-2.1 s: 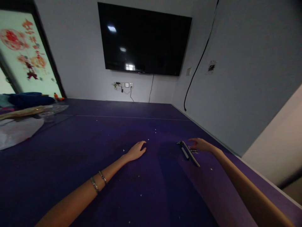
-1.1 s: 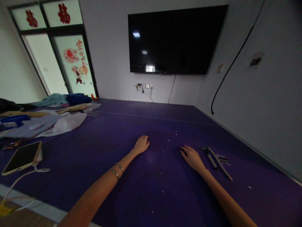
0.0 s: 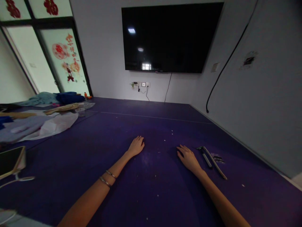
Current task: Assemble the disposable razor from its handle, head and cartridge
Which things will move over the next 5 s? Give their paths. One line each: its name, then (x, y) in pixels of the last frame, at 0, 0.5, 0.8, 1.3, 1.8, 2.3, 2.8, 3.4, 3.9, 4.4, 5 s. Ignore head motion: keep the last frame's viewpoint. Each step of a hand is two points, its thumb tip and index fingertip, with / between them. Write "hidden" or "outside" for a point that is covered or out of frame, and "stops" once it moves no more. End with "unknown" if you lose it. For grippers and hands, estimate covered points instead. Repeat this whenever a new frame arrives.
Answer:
black and silver razor handle: (206, 159) (206, 159) (206, 159) (206, 157) (198, 150) (168, 143) (163, 148) (151, 146) (151, 145) (152, 145) (153, 144)
long curved beige handle: (214, 163) (214, 163) (214, 163) (214, 163) (214, 163) (214, 163) (214, 163) (214, 163) (216, 162) (198, 154) (165, 150)
left hand: (144, 143)/(144, 139) (144, 143)/(144, 139) (143, 142)/(144, 139) (144, 142)/(144, 139) (148, 140)/(149, 138) (172, 142)/(172, 150) (163, 145)/(161, 151) (153, 145)/(151, 146) (154, 147)/(150, 148) stops
right hand: (179, 152)/(177, 148) (193, 146)/(190, 142) (205, 154)/(204, 153) (207, 160)/(205, 162) (200, 153)/(198, 156) (176, 152)/(172, 150) (173, 153)/(172, 153) (214, 159)/(213, 157) (213, 162)/(218, 167) (195, 155)/(198, 161) (163, 150)/(165, 152)

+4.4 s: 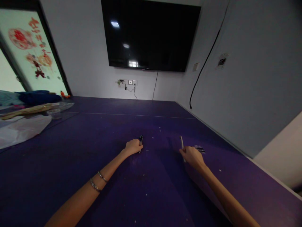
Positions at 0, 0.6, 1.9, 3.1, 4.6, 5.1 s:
long curved beige handle: (183, 148) (152, 147) stops
razor blade cartridge: (200, 149) (200, 149) (201, 149) (159, 143) stops
left hand: (143, 146)/(139, 149) (144, 145)/(140, 147) (133, 139)/(129, 136) (134, 140)/(130, 136) (132, 140)/(130, 137) (138, 138)/(137, 137)
right hand: (181, 149)/(184, 155) (151, 148)/(154, 150) (199, 151)/(198, 144) (157, 146)/(158, 138) (177, 145)/(173, 142) (177, 145)/(174, 142)

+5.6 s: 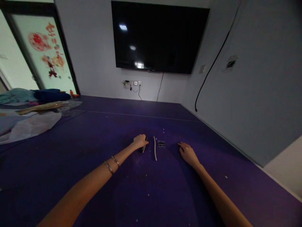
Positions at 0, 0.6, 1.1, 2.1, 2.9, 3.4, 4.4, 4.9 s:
black and silver razor handle: (144, 146) (136, 135) (133, 134) (133, 134) (146, 138) (147, 140) (148, 139) (149, 136)
long curved beige handle: (155, 148) (155, 148) (155, 148) (155, 148) (155, 148) (155, 148) (163, 134) (170, 129)
left hand: (148, 143)/(146, 142) (139, 131)/(139, 134) (136, 130)/(136, 134) (137, 128)/(138, 132) (150, 134)/(150, 135) (152, 136)/(151, 136) stops
right hand: (181, 148)/(178, 144) (181, 148)/(178, 144) (181, 148)/(178, 144) (181, 148)/(178, 144) (180, 148)/(177, 144) (164, 146)/(165, 148) (164, 137)/(164, 140) (175, 133)/(170, 131)

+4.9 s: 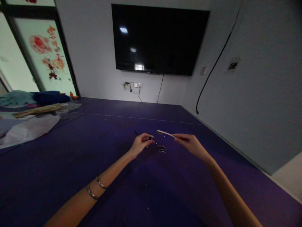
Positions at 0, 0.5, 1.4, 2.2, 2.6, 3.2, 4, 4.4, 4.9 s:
long curved beige handle: (171, 135) (164, 140) (163, 140) (166, 139) (167, 140) (167, 139) (168, 143) (170, 141) (168, 142)
left hand: (154, 142)/(151, 139) (155, 144)/(153, 142) (154, 145)/(152, 143) (155, 147)/(152, 144) stops
right hand: (176, 139)/(171, 136) (170, 142)/(165, 139) (170, 142)/(165, 139) (171, 142)/(167, 138) (172, 143)/(168, 140) (173, 142)/(168, 139) (174, 146)/(169, 142) stops

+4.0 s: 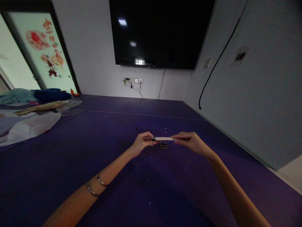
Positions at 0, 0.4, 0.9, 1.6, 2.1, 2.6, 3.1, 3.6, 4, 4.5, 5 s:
long curved beige handle: (170, 139) (172, 137) (170, 138) (170, 138) (168, 137) (167, 138) (169, 137) (171, 140) (172, 132) (163, 137) (166, 146)
left hand: (157, 143)/(154, 140) (157, 143)/(155, 141) (157, 143)/(155, 141) (158, 144)/(155, 141) (157, 144)/(154, 142) (158, 144)/(155, 142) (158, 146)/(155, 142) (158, 145)/(155, 142) (155, 139)/(152, 138) (151, 132)/(153, 134) (152, 133)/(154, 134)
right hand: (176, 142)/(171, 138) (176, 140)/(172, 136) (175, 141)/(170, 137) (175, 141)/(170, 137) (174, 141)/(170, 137) (175, 141)/(169, 138) (175, 140)/(171, 137) (177, 143)/(172, 139) (177, 138)/(173, 133) (165, 137)/(161, 136) (168, 149)/(163, 146)

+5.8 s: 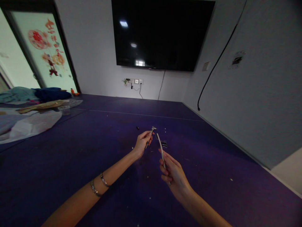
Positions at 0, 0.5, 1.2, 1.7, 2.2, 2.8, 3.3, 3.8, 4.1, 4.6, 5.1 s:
black and silver razor handle: (150, 137) (151, 136) (152, 138) (152, 138) (153, 140) (151, 139) (153, 140) (154, 140) (154, 142) (155, 145) (153, 140)
long curved beige handle: (162, 150) (163, 148) (163, 147) (163, 147) (164, 146) (180, 124) (169, 137) (168, 140) (168, 139) (169, 140) (174, 134)
left hand: (153, 134)/(154, 135) (154, 134)/(155, 135) (155, 136)/(157, 137) (155, 136)/(157, 137) (156, 138)/(158, 138) (155, 137)/(156, 135) (155, 137)/(157, 141) (156, 138)/(157, 142) (157, 139)/(158, 143) (158, 139)/(159, 144) (156, 136)/(157, 140)
right hand: (163, 154)/(161, 152) (163, 152)/(161, 149) (163, 150)/(161, 147) (163, 151)/(161, 150) (163, 150)/(162, 148) (179, 129)/(175, 127) (170, 139)/(167, 142) (169, 141)/(166, 144) (169, 140)/(165, 144) (169, 142)/(166, 145) (172, 136)/(169, 132)

